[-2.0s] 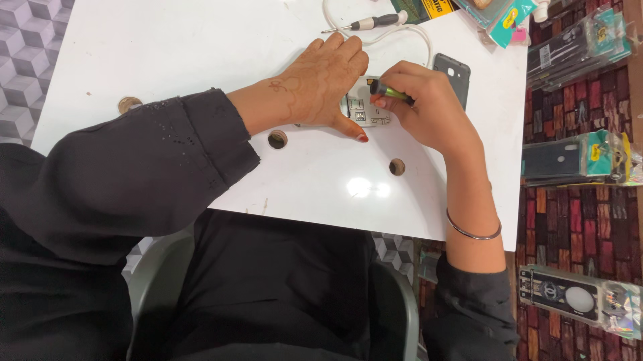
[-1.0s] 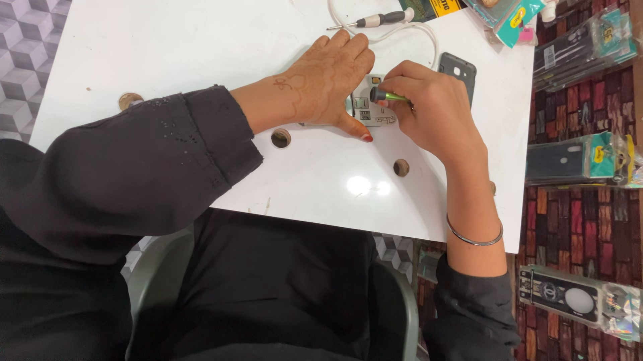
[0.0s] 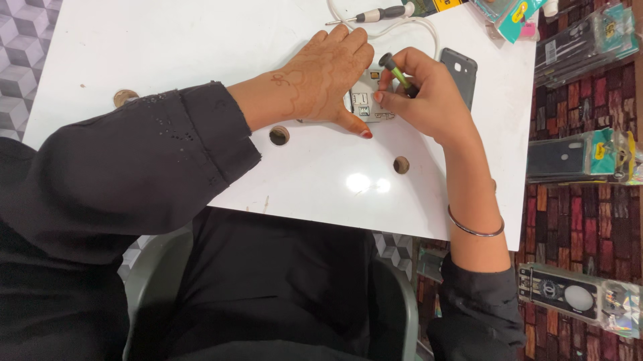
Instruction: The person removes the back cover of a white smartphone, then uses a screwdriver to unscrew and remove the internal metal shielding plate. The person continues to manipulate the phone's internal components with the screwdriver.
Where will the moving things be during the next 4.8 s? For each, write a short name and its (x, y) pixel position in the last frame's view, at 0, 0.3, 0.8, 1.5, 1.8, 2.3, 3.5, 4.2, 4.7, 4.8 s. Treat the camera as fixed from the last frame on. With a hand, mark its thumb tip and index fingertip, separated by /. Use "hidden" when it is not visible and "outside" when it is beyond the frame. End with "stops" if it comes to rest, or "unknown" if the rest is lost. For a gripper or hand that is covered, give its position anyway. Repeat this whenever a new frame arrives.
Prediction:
green and black screwdriver: (401, 77) (405, 73) (411, 60) (459, 37) (454, 41) (435, 50) (418, 56) (432, 60) (430, 57) (426, 56)
left hand: (361, 140)/(357, 67) (361, 139)/(357, 69) (360, 133)/(375, 76) (359, 134)/(369, 102) (356, 134)/(368, 99) (358, 135)/(361, 99) (358, 134)/(361, 97) (363, 126)/(361, 99) stops
right hand: (377, 99)/(386, 80) (378, 102)/(389, 79) (384, 89)/(397, 66) (422, 43)/outside (418, 51)/(504, 9) (406, 59)/(476, 21) (408, 72)/(452, 30) (426, 53)/(482, 32) (418, 65)/(478, 22) (415, 68)/(471, 22)

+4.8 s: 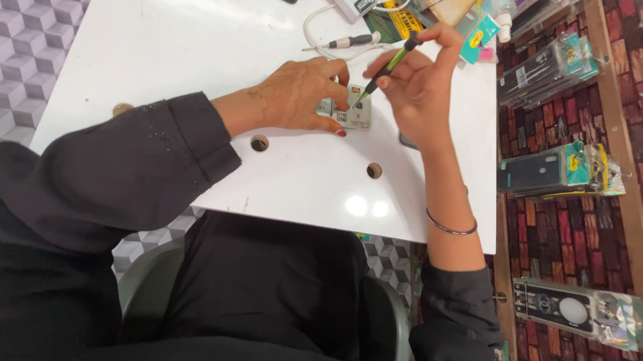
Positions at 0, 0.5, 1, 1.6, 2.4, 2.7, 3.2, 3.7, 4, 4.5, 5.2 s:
right hand: (379, 80)/(423, 39) (372, 84)/(417, 40) (368, 87)/(413, 42) (368, 82)/(414, 50) (376, 78)/(413, 43) (377, 81)/(411, 52) (378, 81)/(411, 51) (381, 79)/(414, 58) (378, 82)/(426, 51) (387, 73)/(431, 38) (384, 74)/(424, 35)

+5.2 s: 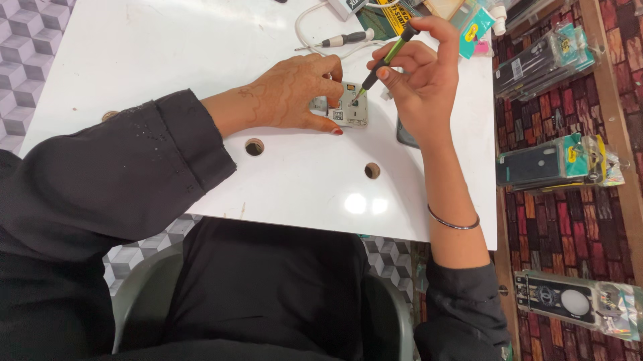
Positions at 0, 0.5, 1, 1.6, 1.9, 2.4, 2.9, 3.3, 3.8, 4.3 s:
green and black screwdriver: (386, 60) (385, 61) (383, 63) (381, 68) (387, 70) (397, 65) (432, 89) (432, 100) (429, 102) (428, 97)
right hand: (375, 71)/(414, 31) (374, 72)/(414, 32) (373, 74)/(412, 36) (359, 83)/(411, 41) (377, 70)/(419, 49) (388, 61)/(437, 36) (409, 92)/(429, 93) (422, 118)/(419, 109) (421, 120)/(419, 111) (419, 108)/(420, 105)

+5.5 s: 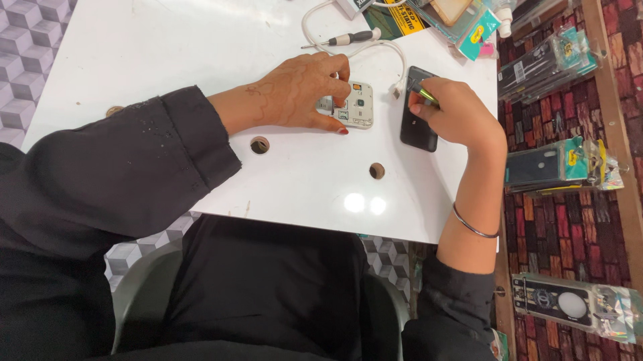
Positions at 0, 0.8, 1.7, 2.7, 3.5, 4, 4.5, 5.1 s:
green and black screwdriver: (428, 96) (391, 105) (390, 106) (390, 103) (411, 71) (416, 63) (407, 58) (398, 69)
right hand: (415, 107)/(416, 103) (376, 119)/(385, 110) (375, 120)/(382, 112) (373, 113)/(376, 102) (407, 92)/(412, 48) (399, 70)/(449, 34) (397, 77)/(440, 26) (388, 90)/(426, 38)

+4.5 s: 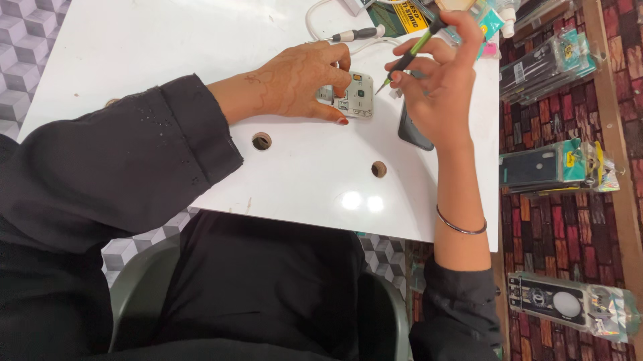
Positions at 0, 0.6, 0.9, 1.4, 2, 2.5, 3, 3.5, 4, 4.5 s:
green and black screwdriver: (410, 54) (401, 65) (402, 64) (401, 65) (399, 73) stops
right hand: (400, 74)/(445, 23) (390, 87)/(430, 35) (391, 85)/(431, 33) (389, 85)/(428, 35) (382, 85)/(432, 37) (394, 76)/(437, 48) (393, 77)/(431, 43) (397, 77)/(441, 44) (406, 79)/(443, 55) (399, 82)/(445, 44)

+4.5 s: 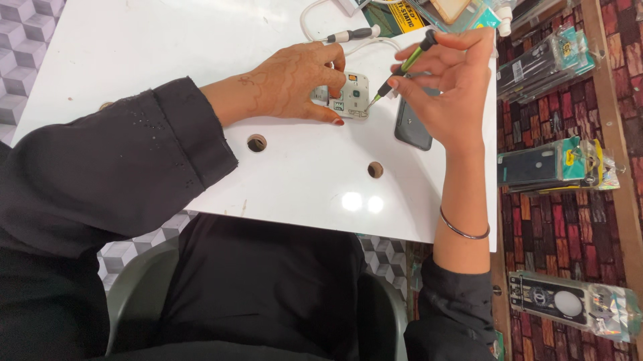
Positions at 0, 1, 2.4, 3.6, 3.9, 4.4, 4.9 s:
white smartphone with its back cover off: (338, 97) (338, 97) (338, 97) (339, 97) (333, 98) (318, 105) (291, 116)
green and black screwdriver: (401, 70) (404, 76) (399, 69) (401, 74) (397, 64) (445, 48) (442, 71)
left hand: (337, 126)/(326, 102) (337, 124)/(326, 102) (337, 124)/(327, 101) (337, 123)/(327, 102) (336, 126)/(354, 73) (342, 117)/(346, 81) (321, 84)/(305, 36)
right hand: (397, 81)/(443, 43) (396, 73)/(443, 45) (396, 73)/(436, 50) (395, 74)/(442, 52) (381, 75)/(431, 34) (447, 57)/(452, 22) (438, 78)/(438, 81)

